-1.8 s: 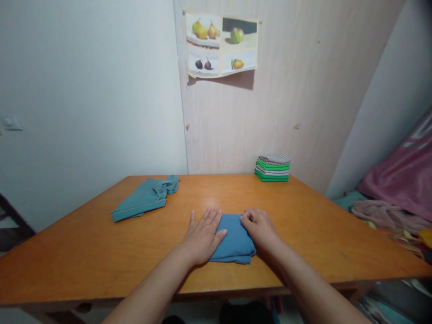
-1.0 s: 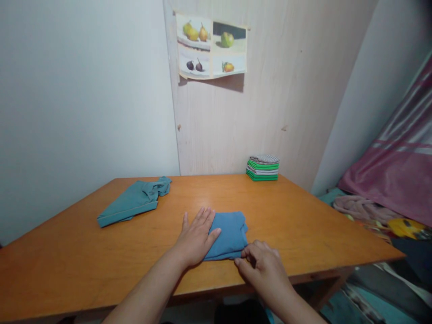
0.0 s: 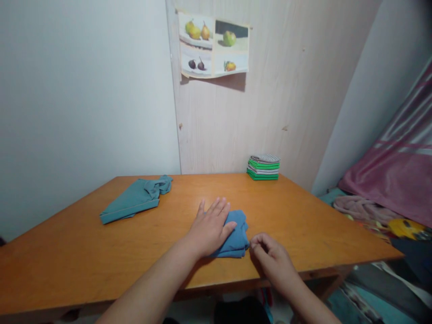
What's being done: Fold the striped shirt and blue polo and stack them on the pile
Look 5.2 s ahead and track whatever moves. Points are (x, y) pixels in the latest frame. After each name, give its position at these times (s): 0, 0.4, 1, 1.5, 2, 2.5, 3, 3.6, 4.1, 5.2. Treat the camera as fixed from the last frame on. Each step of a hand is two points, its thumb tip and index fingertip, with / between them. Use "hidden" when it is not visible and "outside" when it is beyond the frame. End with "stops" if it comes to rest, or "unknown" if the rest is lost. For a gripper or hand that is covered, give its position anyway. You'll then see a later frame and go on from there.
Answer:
left hand: (235, 227)/(231, 207) (243, 242)/(238, 218) (235, 230)/(232, 213) (230, 232)/(225, 215) (229, 235)/(226, 217) (220, 224)/(217, 208) (185, 205)/(191, 207) (191, 207)/(195, 212) (195, 210)/(197, 216) (199, 213)/(199, 210)
right hand: (253, 245)/(253, 251) (254, 240)/(251, 242) (254, 240)/(252, 243) (242, 231)/(238, 223) (229, 232)/(228, 218) (248, 219)/(242, 211) (259, 212)/(249, 215) (258, 213)/(247, 219) (255, 215)/(246, 220) (251, 221)/(247, 221)

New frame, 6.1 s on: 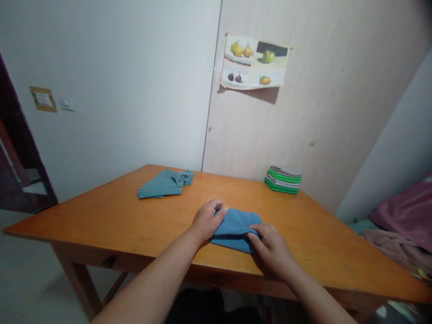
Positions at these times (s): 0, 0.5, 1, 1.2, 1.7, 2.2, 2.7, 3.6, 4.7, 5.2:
blue polo shirt: (237, 229) (239, 220) (249, 220) (252, 219) (242, 220) (241, 221) (240, 219) (239, 220) stops
left hand: (225, 209)/(224, 206) (218, 202)/(218, 210) (247, 251)/(245, 227) (236, 236)/(240, 233) (219, 215)/(220, 217) (219, 206)/(218, 209) (177, 202)/(175, 197) (193, 212)/(195, 214) (204, 178)/(202, 178) (197, 183)/(197, 186)
right hand: (251, 235)/(248, 232) (258, 198)/(258, 206) (274, 193)/(275, 201) (280, 201)/(282, 209) (263, 209)/(269, 215) (267, 213)/(268, 216) (305, 226)/(308, 229) (289, 231)/(285, 232) (271, 191)/(274, 197) (279, 193)/(282, 197)

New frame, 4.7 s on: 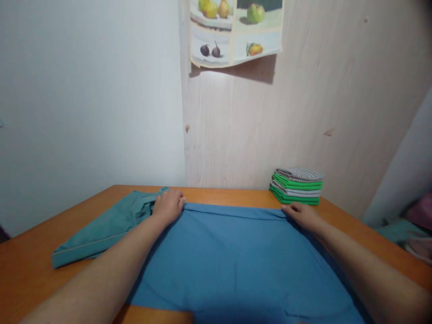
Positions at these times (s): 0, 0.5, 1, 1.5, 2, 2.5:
blue polo shirt: (236, 261) (239, 261) (238, 257) (237, 246) (238, 241) (238, 241)
left hand: (184, 200)/(182, 200) (175, 209)/(175, 212) (177, 209)/(180, 208) (196, 204)/(195, 197) (164, 246)/(162, 252) (133, 316)/(131, 316)
right hand: (282, 207)/(287, 214) (293, 209)/(298, 214) (292, 212)/(293, 218) (273, 212)/(274, 203) (327, 250)/(334, 262) outside

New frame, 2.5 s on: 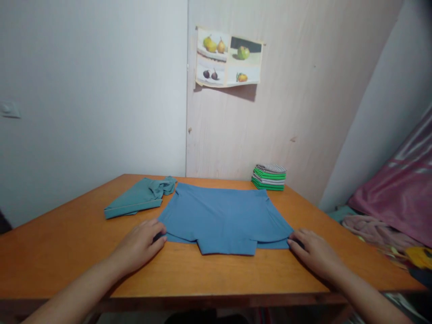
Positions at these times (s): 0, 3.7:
blue polo shirt: (225, 217) (230, 239)
left hand: (166, 238)/(163, 240) (183, 192)/(181, 190)
right hand: (289, 242)/(291, 245) (271, 199)/(271, 199)

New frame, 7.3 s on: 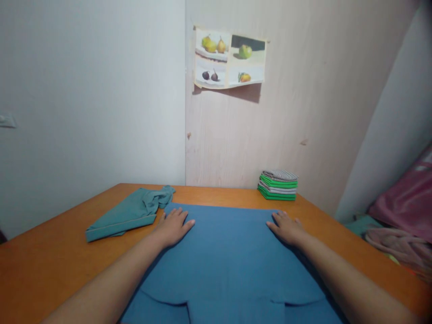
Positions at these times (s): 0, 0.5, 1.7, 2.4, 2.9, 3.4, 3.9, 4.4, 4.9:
left hand: (195, 222)/(188, 214) (199, 228)/(195, 218) (210, 284)/(213, 264) (209, 285)/(216, 269) outside/(225, 276) (212, 261)/(217, 269) (213, 234)/(217, 241) (215, 230)/(216, 237) (219, 255)/(216, 262)
right hand: (267, 223)/(272, 215) (262, 229)/(266, 219) (242, 291)/(235, 258) (242, 282)/(237, 253) (242, 272)/(235, 251) (259, 258)/(252, 249) (253, 302)/(257, 309) (227, 296)/(226, 260) (239, 319)/(238, 271)

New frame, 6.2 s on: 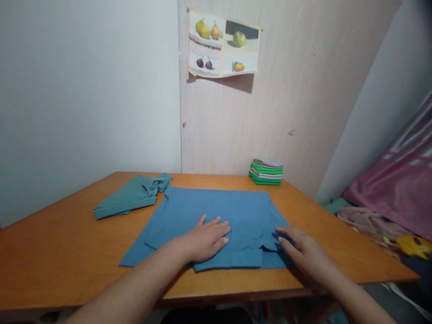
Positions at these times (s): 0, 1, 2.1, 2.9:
left hand: (229, 242)/(234, 231) (225, 237)/(226, 223) (203, 210)/(206, 215) (185, 252)/(201, 247)
right hand: (281, 240)/(274, 232) (288, 247)/(279, 242) (250, 204)/(248, 209) (269, 258)/(257, 244)

